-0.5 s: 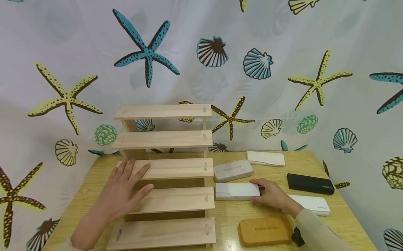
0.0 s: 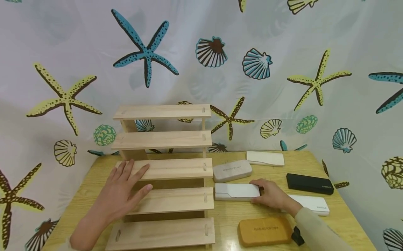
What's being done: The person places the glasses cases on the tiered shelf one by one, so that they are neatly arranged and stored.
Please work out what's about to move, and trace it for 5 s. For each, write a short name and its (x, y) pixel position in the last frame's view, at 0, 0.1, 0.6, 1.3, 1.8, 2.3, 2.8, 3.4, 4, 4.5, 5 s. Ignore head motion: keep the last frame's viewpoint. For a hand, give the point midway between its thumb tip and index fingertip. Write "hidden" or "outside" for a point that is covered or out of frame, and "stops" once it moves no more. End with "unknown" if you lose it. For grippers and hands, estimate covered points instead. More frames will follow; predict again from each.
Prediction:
white angular glasses case with flap: (237, 192) (237, 192) (243, 186) (249, 157) (249, 139) (228, 123) (199, 112) (177, 108) (163, 106) (150, 105) (143, 106)
right hand: (234, 184) (235, 185) (241, 179) (248, 155) (248, 138) (230, 124) (204, 116) (184, 111) (171, 110) (159, 108) (151, 107)

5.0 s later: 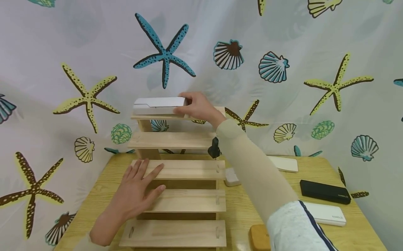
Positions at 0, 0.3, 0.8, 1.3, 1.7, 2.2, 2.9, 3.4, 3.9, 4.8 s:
light grey rounded glasses case: (232, 178) (232, 178) (232, 178) (232, 178) (232, 178) (232, 178) (232, 178) (232, 178) (232, 178) (245, 173)
right hand: (167, 108) (167, 108) (167, 109) (167, 109) (171, 105) (201, 107) (235, 134) (239, 146) (242, 155) (239, 162)

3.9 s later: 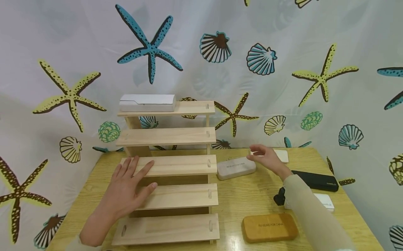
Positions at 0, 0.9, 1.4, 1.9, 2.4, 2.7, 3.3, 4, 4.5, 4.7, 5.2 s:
light grey rounded glasses case: (236, 167) (236, 168) (235, 168) (236, 168) (236, 167) (237, 167) (242, 150) (246, 131) (247, 113) (245, 108) (232, 101)
right hand: (234, 149) (231, 156) (231, 160) (231, 162) (231, 162) (233, 160) (238, 148) (241, 130) (242, 117) (241, 113) (230, 105)

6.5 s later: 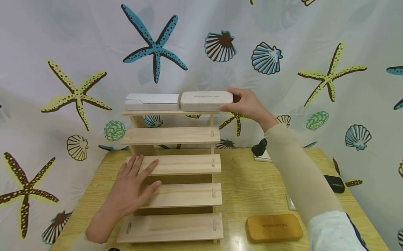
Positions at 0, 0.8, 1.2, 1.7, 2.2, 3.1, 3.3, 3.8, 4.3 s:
right hand: (207, 105) (203, 105) (201, 104) (208, 101) (232, 118) (266, 182) (265, 193) (265, 207) (264, 213)

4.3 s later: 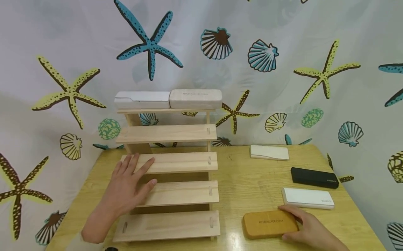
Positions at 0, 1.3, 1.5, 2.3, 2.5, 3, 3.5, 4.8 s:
orange-brown glasses case: (271, 224) (266, 197) (263, 186) (242, 152) (234, 145) (213, 135) (192, 131) (154, 129)
right hand: (260, 210) (260, 190) (257, 181) (240, 151) (232, 146) (214, 136) (195, 132) (160, 128)

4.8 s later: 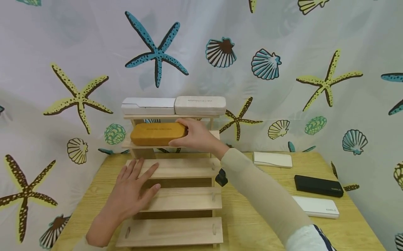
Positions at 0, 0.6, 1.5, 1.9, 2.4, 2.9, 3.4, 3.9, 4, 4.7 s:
white glasses case with small logo: (316, 207) (316, 207) (316, 207) (316, 207) (316, 207) (316, 207) (313, 203) (312, 204) (312, 204) (281, 169)
right hand: (165, 132) (160, 132) (162, 132) (205, 141) (273, 170) (301, 191) (300, 196) (298, 199) (297, 199) (271, 166)

